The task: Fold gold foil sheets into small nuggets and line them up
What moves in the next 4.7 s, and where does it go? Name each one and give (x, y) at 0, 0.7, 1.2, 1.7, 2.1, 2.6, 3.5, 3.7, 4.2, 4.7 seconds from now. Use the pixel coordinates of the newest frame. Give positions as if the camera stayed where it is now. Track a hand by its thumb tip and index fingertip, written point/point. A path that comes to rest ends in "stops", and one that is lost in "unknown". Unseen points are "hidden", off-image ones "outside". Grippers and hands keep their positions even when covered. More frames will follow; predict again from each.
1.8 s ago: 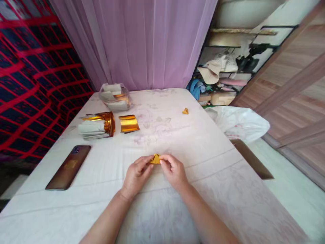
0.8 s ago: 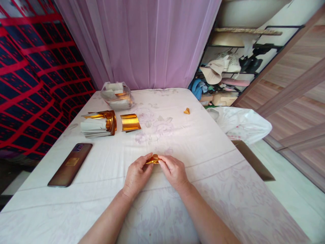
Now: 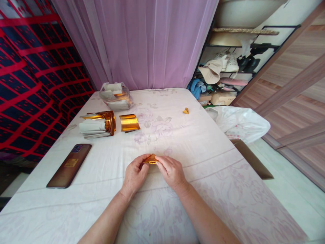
left hand: (146, 163)/(151, 156) (147, 162)/(149, 159) (148, 162)/(149, 160) (148, 163)/(147, 164) (148, 162)/(147, 164) (147, 163)/(147, 165) (148, 164)/(148, 166) stops
right hand: (158, 161)/(153, 158) (158, 162)/(153, 158) (159, 160)/(160, 164) (159, 160)/(159, 164) (159, 160)/(161, 166) stops

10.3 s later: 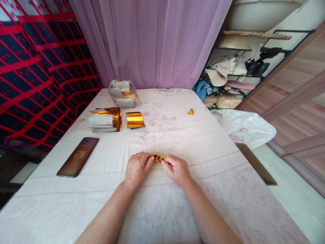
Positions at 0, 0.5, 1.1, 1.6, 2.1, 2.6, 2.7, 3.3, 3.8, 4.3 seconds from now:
gold foil nugget: (158, 159) (172, 136) (181, 116) (180, 116) (180, 115) (180, 115) (180, 115) (180, 115) (180, 114) (184, 111)
left hand: (152, 157)/(152, 158) (145, 151)/(146, 151) (139, 146)/(141, 147) (141, 148)/(142, 149) stops
right hand: (164, 161)/(166, 168) (180, 140)/(180, 145) (185, 120)/(185, 122) (183, 118)/(184, 120) (191, 114)/(194, 112) (194, 111)/(195, 110) (192, 109)/(195, 110) (190, 111)/(192, 110) (184, 116)/(184, 118) (186, 114)/(187, 117)

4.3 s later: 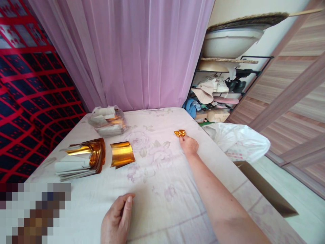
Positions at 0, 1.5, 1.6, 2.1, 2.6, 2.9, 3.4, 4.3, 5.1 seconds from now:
gold foil sheet with white back: (122, 154) (122, 154) (122, 153) (128, 160) (147, 198) (149, 198) (151, 197) (148, 198) (153, 210)
left hand: (132, 200)/(133, 198) (121, 194)/(128, 190) (121, 194)/(128, 190) (119, 193)/(125, 187) (118, 194)/(120, 182) (138, 205)/(143, 195) (153, 220)/(154, 201) (154, 220)/(153, 204) (146, 212)/(146, 194)
right hand: (181, 137)/(183, 139) (132, 162)/(132, 165) (133, 163)/(133, 165) (144, 163)/(141, 161) (165, 177)/(158, 168) (164, 173)/(158, 162) (164, 188)/(158, 183) (160, 209)/(158, 207) (164, 199)/(167, 205)

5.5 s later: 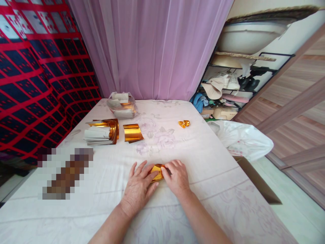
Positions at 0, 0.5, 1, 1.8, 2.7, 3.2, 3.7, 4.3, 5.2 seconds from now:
left hand: (156, 182)/(159, 173) (156, 182)/(158, 171) (155, 178)/(156, 173) (147, 171)/(143, 157) (147, 169)/(144, 170) stops
right hand: (163, 167)/(164, 170) (164, 167)/(162, 162) (162, 167)/(159, 162) (162, 166)/(160, 164) (161, 167)/(159, 169) (162, 167)/(160, 169) stops

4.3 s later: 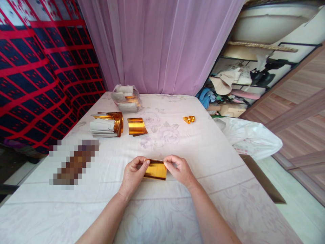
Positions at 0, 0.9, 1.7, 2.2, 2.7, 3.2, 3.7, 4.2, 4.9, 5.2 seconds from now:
left hand: (150, 162)/(147, 165) (149, 163)/(148, 164) (149, 165)/(154, 161) (152, 169)/(154, 164) (154, 171)/(154, 164) (154, 171)/(154, 164) (154, 171)/(155, 164) (154, 172)/(154, 164) (152, 167)/(155, 162) (152, 168)/(156, 164)
right hand: (166, 163)/(164, 165) (167, 162)/(164, 165) (166, 161)/(167, 163) (165, 161)/(164, 162) (163, 165)/(159, 166) (162, 173)/(162, 175) (164, 176)/(164, 178) (168, 163)/(167, 160) stops

